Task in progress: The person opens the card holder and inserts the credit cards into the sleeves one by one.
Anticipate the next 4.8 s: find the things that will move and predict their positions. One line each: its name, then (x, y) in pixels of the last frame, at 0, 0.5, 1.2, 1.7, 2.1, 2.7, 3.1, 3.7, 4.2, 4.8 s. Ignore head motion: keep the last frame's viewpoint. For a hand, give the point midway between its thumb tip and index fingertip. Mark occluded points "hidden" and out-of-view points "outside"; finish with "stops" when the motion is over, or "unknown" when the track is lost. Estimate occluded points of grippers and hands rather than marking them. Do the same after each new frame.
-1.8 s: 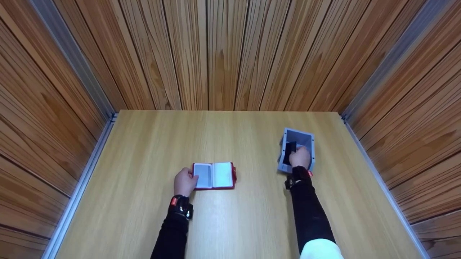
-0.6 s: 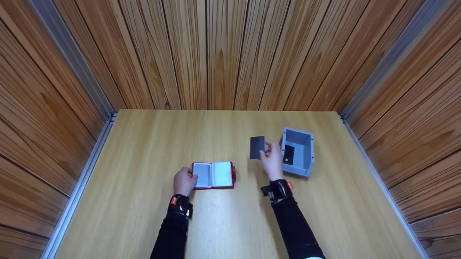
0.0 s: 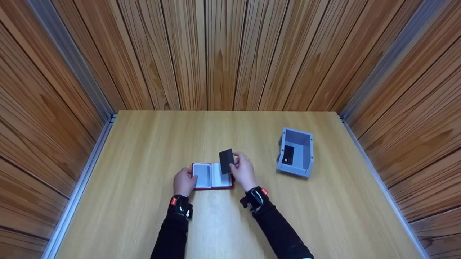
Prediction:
plain black card: (227, 161) (215, 168) (215, 173) (216, 175) (216, 176) (216, 174) (214, 173) (217, 175) stops
right hand: (236, 160) (224, 166) (223, 170) (224, 172) (225, 172) (224, 171) (223, 171) (226, 172) stops

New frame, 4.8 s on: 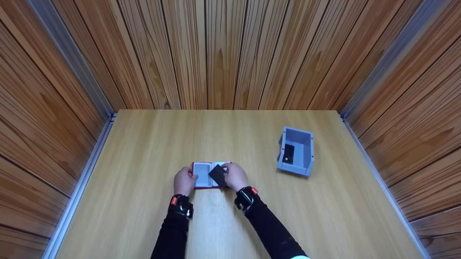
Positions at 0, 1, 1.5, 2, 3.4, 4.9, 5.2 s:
plain black card: (218, 176) (217, 175) (215, 174) (212, 172) (203, 174) stops
right hand: (227, 171) (226, 170) (224, 170) (221, 168) (214, 171) (221, 164) (227, 166)

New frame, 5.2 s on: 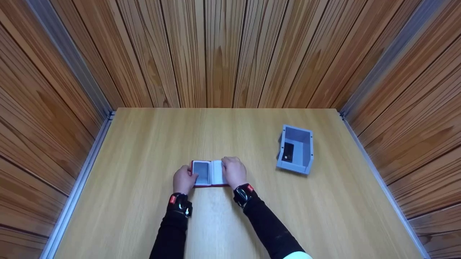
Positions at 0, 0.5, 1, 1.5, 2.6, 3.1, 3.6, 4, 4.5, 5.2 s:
right hand: (226, 164) (227, 169) (224, 170) (223, 162) (211, 173) (210, 174) (210, 174) (212, 172) (250, 153) (296, 146)

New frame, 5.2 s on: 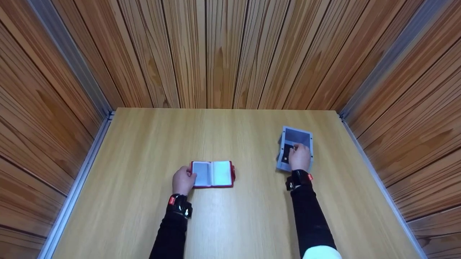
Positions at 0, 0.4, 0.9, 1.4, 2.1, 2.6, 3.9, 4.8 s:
black credit card with chip: (287, 153) (287, 150) (287, 150) (288, 149) (287, 150) (287, 151) (284, 136) (240, 154)
right hand: (296, 148) (293, 153) (291, 155) (288, 152) (293, 154) (295, 153) (296, 131) (249, 148)

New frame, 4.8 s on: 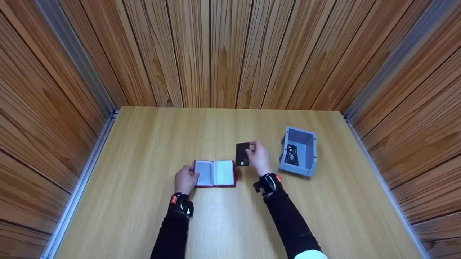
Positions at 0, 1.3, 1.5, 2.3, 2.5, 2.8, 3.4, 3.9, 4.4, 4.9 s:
black credit card with chip: (243, 154) (219, 175) (219, 176) (220, 177) (220, 177) (219, 176) (217, 174) (215, 173) (213, 173) (210, 173)
right hand: (252, 148) (226, 167) (226, 168) (227, 170) (226, 170) (226, 168) (225, 166) (223, 166) stops

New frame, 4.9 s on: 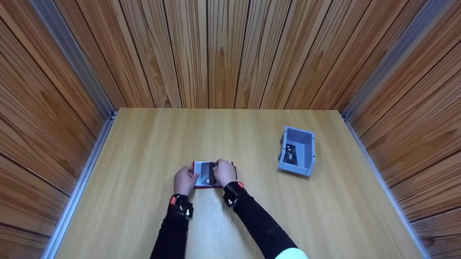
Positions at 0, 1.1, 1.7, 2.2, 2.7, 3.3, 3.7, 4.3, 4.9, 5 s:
right hand: (218, 167) (213, 167) (214, 168) (225, 163) (229, 165) (228, 167) (230, 167) (228, 162) (221, 168) (220, 169)

